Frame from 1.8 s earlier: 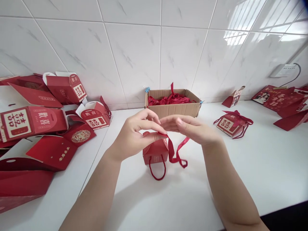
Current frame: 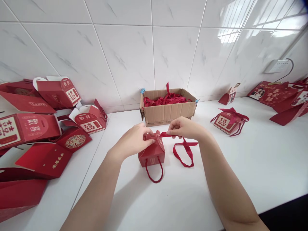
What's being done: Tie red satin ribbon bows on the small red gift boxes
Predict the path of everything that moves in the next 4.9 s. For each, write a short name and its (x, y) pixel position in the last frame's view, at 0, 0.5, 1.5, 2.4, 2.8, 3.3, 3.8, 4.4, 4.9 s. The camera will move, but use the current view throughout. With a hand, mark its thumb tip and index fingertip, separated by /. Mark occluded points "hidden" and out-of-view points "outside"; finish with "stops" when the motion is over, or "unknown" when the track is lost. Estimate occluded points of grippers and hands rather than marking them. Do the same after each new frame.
red satin ribbon: (183, 145) (182, 145) (180, 148) (162, 144) (163, 143) (169, 153) (169, 154) (167, 151) (168, 146)
left hand: (156, 138)/(155, 140) (155, 139)/(153, 141) (150, 140)/(150, 145) (143, 122)/(139, 129) (146, 146)/(137, 149) (147, 140)/(142, 136) (147, 143)/(143, 139) (141, 130)/(139, 138) (129, 115)/(130, 123)
right hand: (167, 134)/(172, 137) (167, 131)/(171, 135) (159, 137)/(164, 141) (149, 127)/(150, 132) (150, 129)/(152, 134) (151, 136)/(154, 143) (147, 138)/(149, 145) (152, 131)/(153, 135) (168, 129)/(171, 131)

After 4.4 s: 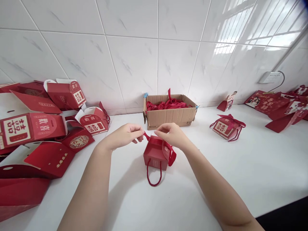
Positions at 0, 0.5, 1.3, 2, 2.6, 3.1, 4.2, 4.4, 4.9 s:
small red gift box with cord handle: (157, 153) (157, 153) (157, 153) (157, 153) (157, 153) (157, 153) (159, 160) stops
red satin ribbon: (170, 153) (172, 147) (144, 133) (144, 135) (167, 139) (168, 138) (159, 145) (160, 144) (157, 146)
left hand: (147, 132)/(144, 140) (137, 117)/(137, 125) (100, 100)/(106, 108) (116, 109)/(113, 108) (150, 143)/(149, 142) (152, 136)/(146, 142) (159, 142)/(153, 148) (158, 142)/(153, 148) (158, 139)/(155, 146)
right hand: (156, 133)/(157, 137) (171, 132)/(174, 134) (172, 147)/(173, 146) (178, 145)/(180, 145) (177, 140)/(177, 135) (172, 133)/(181, 137) (158, 137)/(163, 143) (159, 137)/(164, 142) (155, 138)/(162, 144)

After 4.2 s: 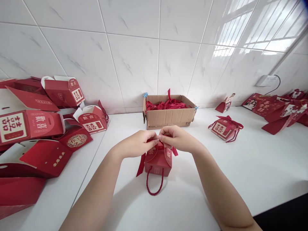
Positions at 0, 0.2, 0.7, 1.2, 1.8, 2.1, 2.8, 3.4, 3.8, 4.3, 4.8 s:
red satin ribbon: (159, 145) (160, 144) (157, 145) (157, 146) (157, 145) (158, 137) (154, 145) (162, 142) (165, 142) (161, 140) (156, 141)
left hand: (159, 141)/(153, 148) (158, 141)/(153, 148) (158, 139)/(155, 145) (159, 140)/(153, 146) (161, 140)/(155, 144) (160, 143)/(155, 147) (156, 144)/(153, 148) (157, 146)/(156, 152) (161, 149)/(156, 155) (158, 142)/(152, 149) (156, 141)/(152, 147)
right hand: (158, 137)/(163, 143) (159, 136)/(164, 142) (155, 137)/(162, 144) (155, 139)/(161, 145) (158, 138)/(161, 143) (166, 129)/(169, 130) (155, 151)/(157, 151) (166, 150)/(164, 145) (173, 141)/(170, 146) (168, 138)/(165, 142) (156, 146)/(154, 144)

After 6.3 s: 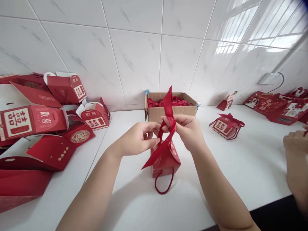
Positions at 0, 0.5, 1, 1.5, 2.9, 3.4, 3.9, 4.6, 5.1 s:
small red gift box with cord handle: (166, 160) (150, 162) (155, 162) (158, 161) (162, 164) (169, 162) stops
red satin ribbon: (167, 132) (163, 136) (149, 142) (147, 143) (154, 145) (163, 136) (167, 125) (173, 123) (180, 129)
left hand: (162, 139)/(166, 137) (150, 121)/(151, 130) (115, 115)/(115, 104) (109, 101)/(109, 96) (140, 114)/(139, 111) (154, 120)/(156, 117) (165, 129)/(169, 127) (154, 134)/(168, 124) (164, 135)/(165, 143)
right hand: (165, 120)/(160, 119) (178, 123)/(167, 124) (179, 116)/(166, 122) (180, 116)/(177, 116) (205, 108)/(193, 110) (168, 126)/(163, 122) (156, 147)/(162, 143) (181, 123)/(169, 123) (187, 115)/(178, 132)

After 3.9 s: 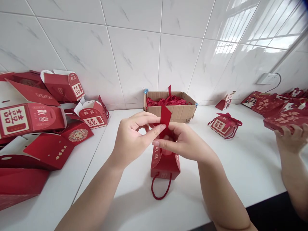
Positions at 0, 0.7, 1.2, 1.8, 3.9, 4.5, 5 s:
red satin ribbon: (165, 123) (171, 121) (178, 127) (172, 129) (163, 145) (162, 148) (163, 149)
left hand: (163, 127)/(167, 125) (152, 132)/(165, 121) (162, 133)/(163, 141) (169, 122)/(176, 119) unknown
right hand: (154, 144)/(160, 141) (179, 121)/(167, 121) (185, 113)/(176, 130) (181, 131)/(184, 149) (209, 139)/(213, 153) (207, 147)/(215, 160) (204, 151)/(207, 161)

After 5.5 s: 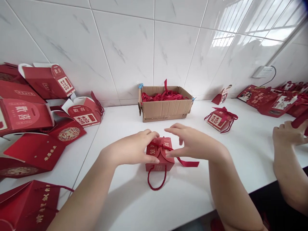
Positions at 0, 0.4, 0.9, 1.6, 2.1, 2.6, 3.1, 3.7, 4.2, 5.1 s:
red satin ribbon: (161, 146) (161, 146) (161, 146) (160, 148) (160, 148) (158, 147) (159, 148) (162, 148) (175, 147) (170, 141)
left hand: (159, 159)/(157, 144) (158, 156)/(153, 149) (154, 151)/(151, 150) (152, 151)/(149, 155) (153, 150)/(148, 152) (154, 156)/(145, 151) (156, 149)/(144, 152) (153, 148)/(145, 149) (168, 152)/(166, 152) (164, 136)/(164, 140)
right hand: (169, 155)/(165, 135) (164, 163)/(168, 151) (167, 157)/(170, 152) (168, 152)/(170, 152) (170, 153)/(173, 152) (157, 148)/(166, 142) (168, 152)/(176, 148) (176, 156)/(179, 157) (182, 150)/(180, 153) (173, 146)/(171, 147)

